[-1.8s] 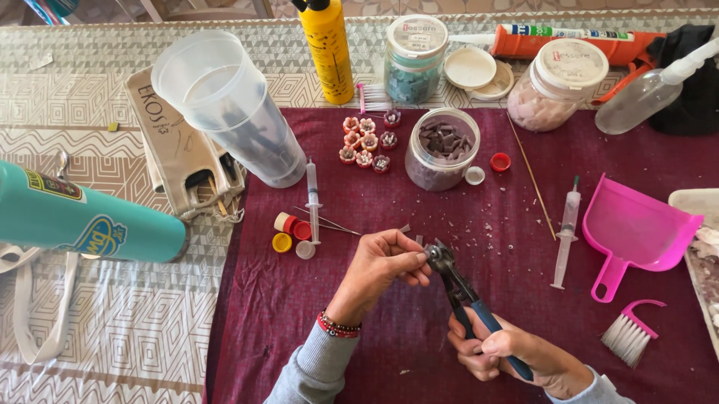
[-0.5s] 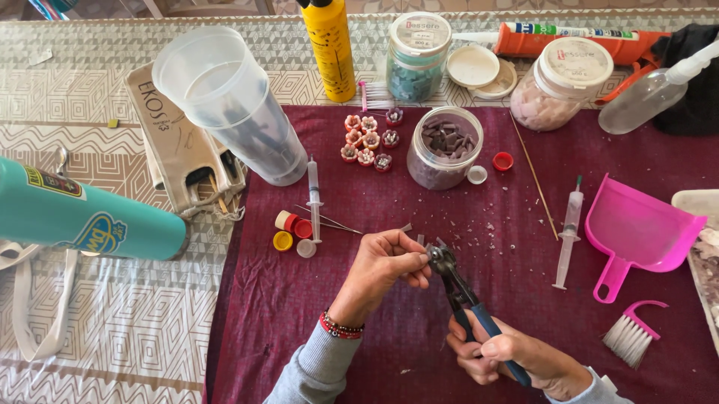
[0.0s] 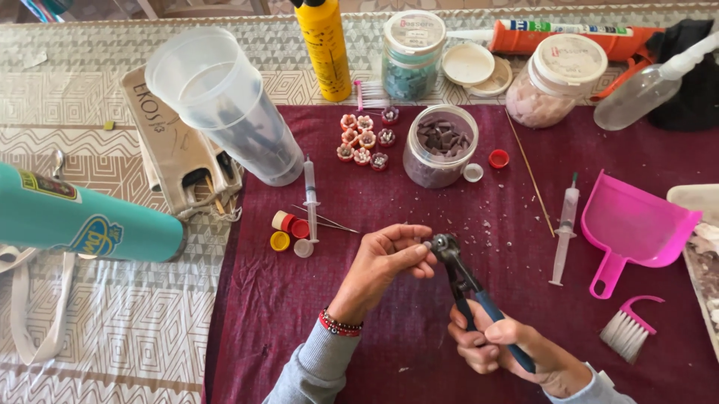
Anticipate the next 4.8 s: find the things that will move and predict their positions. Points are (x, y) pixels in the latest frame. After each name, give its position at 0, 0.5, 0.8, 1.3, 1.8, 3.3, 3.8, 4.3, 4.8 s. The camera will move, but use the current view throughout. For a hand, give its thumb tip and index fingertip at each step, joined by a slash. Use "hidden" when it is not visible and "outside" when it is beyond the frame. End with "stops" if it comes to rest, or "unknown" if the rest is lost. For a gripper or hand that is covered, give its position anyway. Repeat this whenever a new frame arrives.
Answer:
left hand: (425, 248)/(433, 234) (414, 236)/(428, 231) (418, 242)/(428, 234) (429, 250)/(422, 248) stops
right hand: (486, 337)/(466, 328) (485, 328)/(464, 320) (483, 330)/(463, 323) (472, 343)/(461, 332) (473, 339)/(462, 326) (470, 343)/(463, 334) (459, 334)/(471, 334) (469, 340)/(456, 333) (478, 341)/(455, 335)

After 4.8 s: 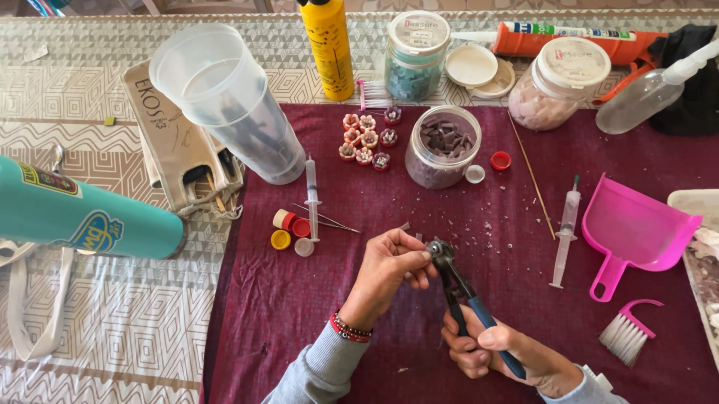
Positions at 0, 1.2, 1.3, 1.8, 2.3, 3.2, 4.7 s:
right hand: (478, 342)/(456, 335) (476, 334)/(463, 326) (476, 337)/(460, 327) (470, 346)/(464, 340) (471, 344)/(463, 339) (462, 344)/(469, 341) (471, 346)/(460, 339)

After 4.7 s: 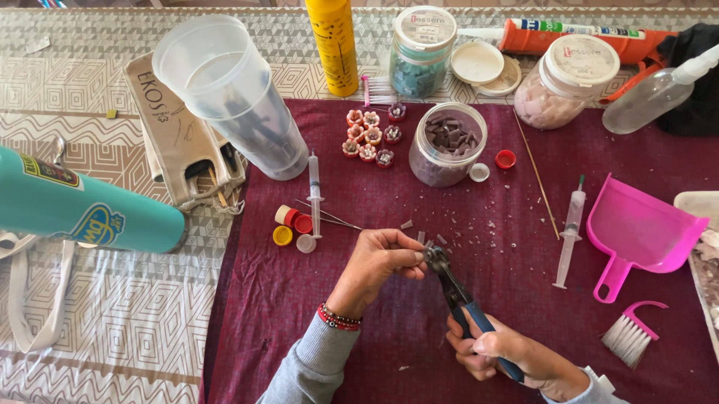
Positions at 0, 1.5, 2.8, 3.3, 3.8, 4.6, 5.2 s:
blue-handled wheeled glass nippers: (458, 297) (470, 281) (464, 293) stops
right hand: (474, 346)/(463, 339) (486, 330)/(460, 321) (480, 348)/(460, 337) (474, 351)/(461, 338) (472, 353)/(461, 337) (469, 348)/(462, 335) (467, 343)/(461, 336)

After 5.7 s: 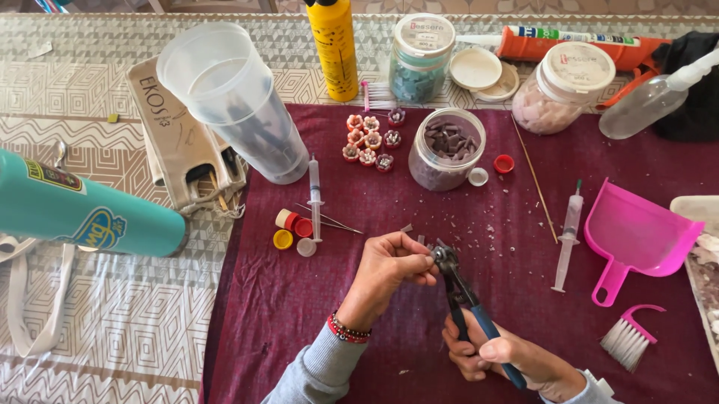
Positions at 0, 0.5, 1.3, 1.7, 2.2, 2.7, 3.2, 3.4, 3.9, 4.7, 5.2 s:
blue-handled wheeled glass nippers: (463, 299) (461, 300) (463, 301) (464, 301) (463, 299) (465, 301) (464, 301) (465, 300) (476, 281) (468, 286) (466, 285)
small purple glass piece: (434, 258) (433, 258) (432, 261) (433, 261) (432, 260) (432, 260) (432, 259) (428, 259) (433, 241) (382, 235) (382, 256)
left hand: (430, 260)/(425, 257) (430, 261)/(427, 257) (430, 264)/(426, 260) (431, 264)/(427, 260) (429, 264)/(425, 259) (429, 262)/(426, 258) (430, 263)/(425, 259) (427, 263)/(422, 259) (427, 250)/(435, 231) (381, 235)/(380, 234) (381, 254)/(376, 261)
right hand: (477, 356)/(457, 344) (469, 355)/(457, 344) (481, 358)/(457, 347) (482, 358)/(459, 348) (479, 359)/(462, 345) (484, 359)/(456, 348) (478, 358)/(461, 345) (471, 352)/(469, 340) (494, 332)/(467, 324) (485, 332)/(462, 326) (487, 333)/(459, 325)

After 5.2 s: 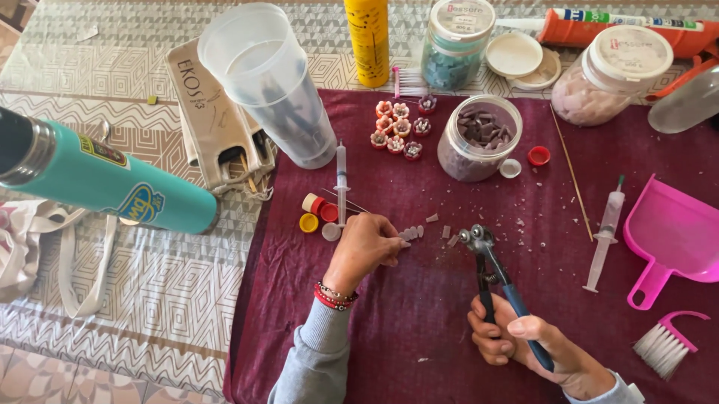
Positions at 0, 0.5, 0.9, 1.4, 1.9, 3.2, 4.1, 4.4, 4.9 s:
blue-handled wheeled glass nippers: (492, 278) (497, 277) (528, 261) (529, 262) (505, 273) (495, 280) (487, 286) stops
small purple glass piece: (453, 240) (453, 240) (461, 237) (471, 234) (480, 231) (480, 230) (475, 240) stops
left hand: (405, 242)/(400, 249) (408, 250)/(390, 235) (441, 225)/(447, 209) (459, 228)/(460, 224) (455, 236)/(458, 230) (437, 214)/(459, 234) (457, 246)/(456, 241) stops
right hand: (512, 328)/(482, 318) (512, 326)/(485, 317) (536, 318)/(505, 299) (534, 316)/(505, 299) (515, 323)/(489, 308) (505, 333)/(484, 321) (496, 347)/(481, 328) (494, 341)/(487, 330) (483, 333)/(482, 328)

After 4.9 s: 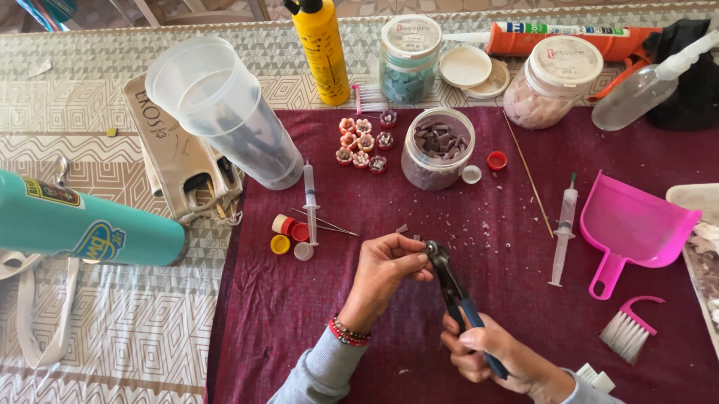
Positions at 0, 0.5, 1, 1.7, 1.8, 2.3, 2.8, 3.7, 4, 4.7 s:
right hand: (458, 339)/(458, 333) (477, 343)/(458, 334) (474, 341)/(456, 333) (470, 344)/(458, 334) (467, 338)/(462, 332) (483, 345)/(457, 336) (485, 351)/(461, 340) (477, 348)/(459, 338) stops

